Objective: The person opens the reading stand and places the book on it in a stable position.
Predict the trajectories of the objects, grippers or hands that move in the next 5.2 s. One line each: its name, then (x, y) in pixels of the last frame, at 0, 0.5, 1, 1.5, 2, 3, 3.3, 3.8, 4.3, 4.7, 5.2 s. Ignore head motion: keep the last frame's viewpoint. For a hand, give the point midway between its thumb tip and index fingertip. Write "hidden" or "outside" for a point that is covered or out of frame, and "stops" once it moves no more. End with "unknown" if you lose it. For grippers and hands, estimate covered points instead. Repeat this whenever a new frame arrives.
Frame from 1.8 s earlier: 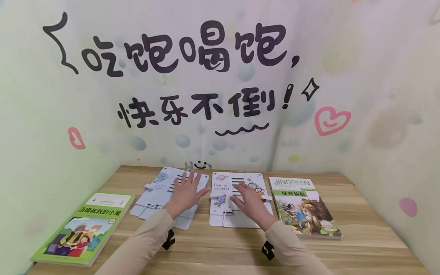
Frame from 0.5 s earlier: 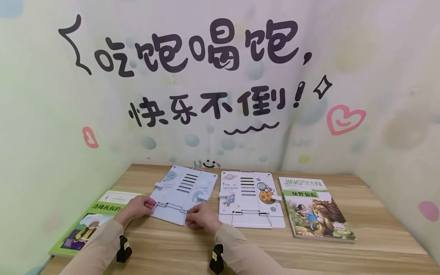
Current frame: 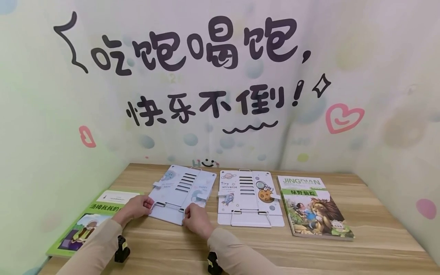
left hand: (151, 209) (150, 211) (149, 212) (149, 213) (150, 192) (161, 178) (162, 180) (162, 179) (160, 176) (157, 174) (156, 173)
right hand: (186, 217) (186, 217) (184, 218) (183, 218) (205, 191) (208, 188) (209, 189) (208, 187) stops

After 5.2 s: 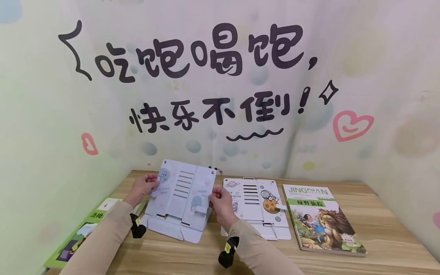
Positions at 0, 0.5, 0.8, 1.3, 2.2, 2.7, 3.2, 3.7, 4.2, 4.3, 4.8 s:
light blue folding reading stand: (181, 195) (179, 195) (179, 194) (178, 194) (179, 197) (177, 200) (169, 206) (166, 213) (165, 216) stops
left hand: (158, 181) (156, 179) (154, 179) (153, 178) (192, 165) (191, 169) (183, 178) (176, 186) (173, 190) stops

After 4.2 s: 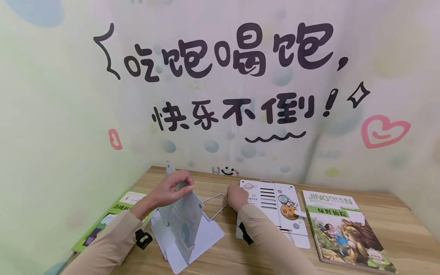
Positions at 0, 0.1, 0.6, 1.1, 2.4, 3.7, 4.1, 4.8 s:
left hand: (191, 188) (191, 189) (191, 189) (194, 185) (190, 182) (196, 184) (198, 185) (201, 186)
right hand: (230, 199) (230, 199) (225, 193) (231, 196) (211, 210) (208, 228) stops

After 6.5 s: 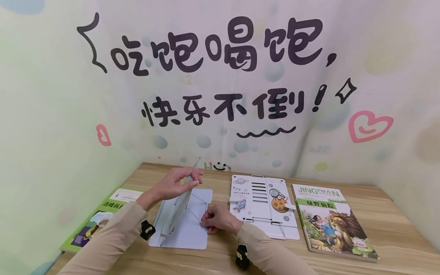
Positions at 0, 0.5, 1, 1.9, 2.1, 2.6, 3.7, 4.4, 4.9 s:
light blue folding reading stand: (177, 210) (178, 211) (178, 209) (183, 204) (183, 204) (185, 203) (187, 194) (187, 190) (187, 188)
left hand: (197, 184) (200, 185) (201, 185) (194, 167) (195, 169) (191, 167) (170, 171) (165, 173) (164, 173)
right hand: (201, 224) (202, 224) (202, 224) (178, 231) (179, 226) (188, 219) (215, 195) (216, 187) (217, 184)

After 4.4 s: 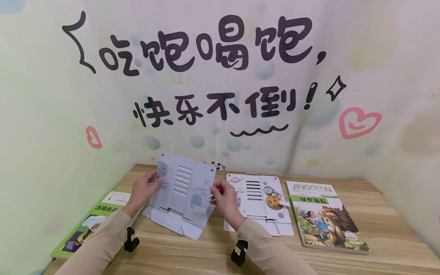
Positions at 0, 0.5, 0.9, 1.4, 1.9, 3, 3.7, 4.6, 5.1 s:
green book with man and girl on cover: hidden hidden hidden hidden hidden (105, 231) (101, 231) (170, 165) (181, 163)
right hand: (211, 187) (212, 184) (212, 183) (213, 182) (161, 226) (123, 242) (125, 242) (192, 169) (202, 168)

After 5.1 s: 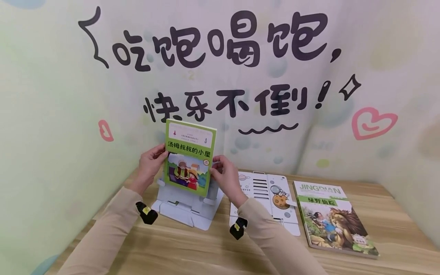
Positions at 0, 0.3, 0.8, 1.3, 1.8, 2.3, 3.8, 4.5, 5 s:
green book with man and girl on cover: (189, 159) (188, 166) (189, 173) (187, 181) stops
left hand: (166, 148) (166, 154) (167, 160) (167, 170) (167, 167) (202, 180) (246, 220) stops
right hand: (210, 165) (209, 171) (209, 178) (207, 185) (213, 188) (268, 197) (282, 224) stops

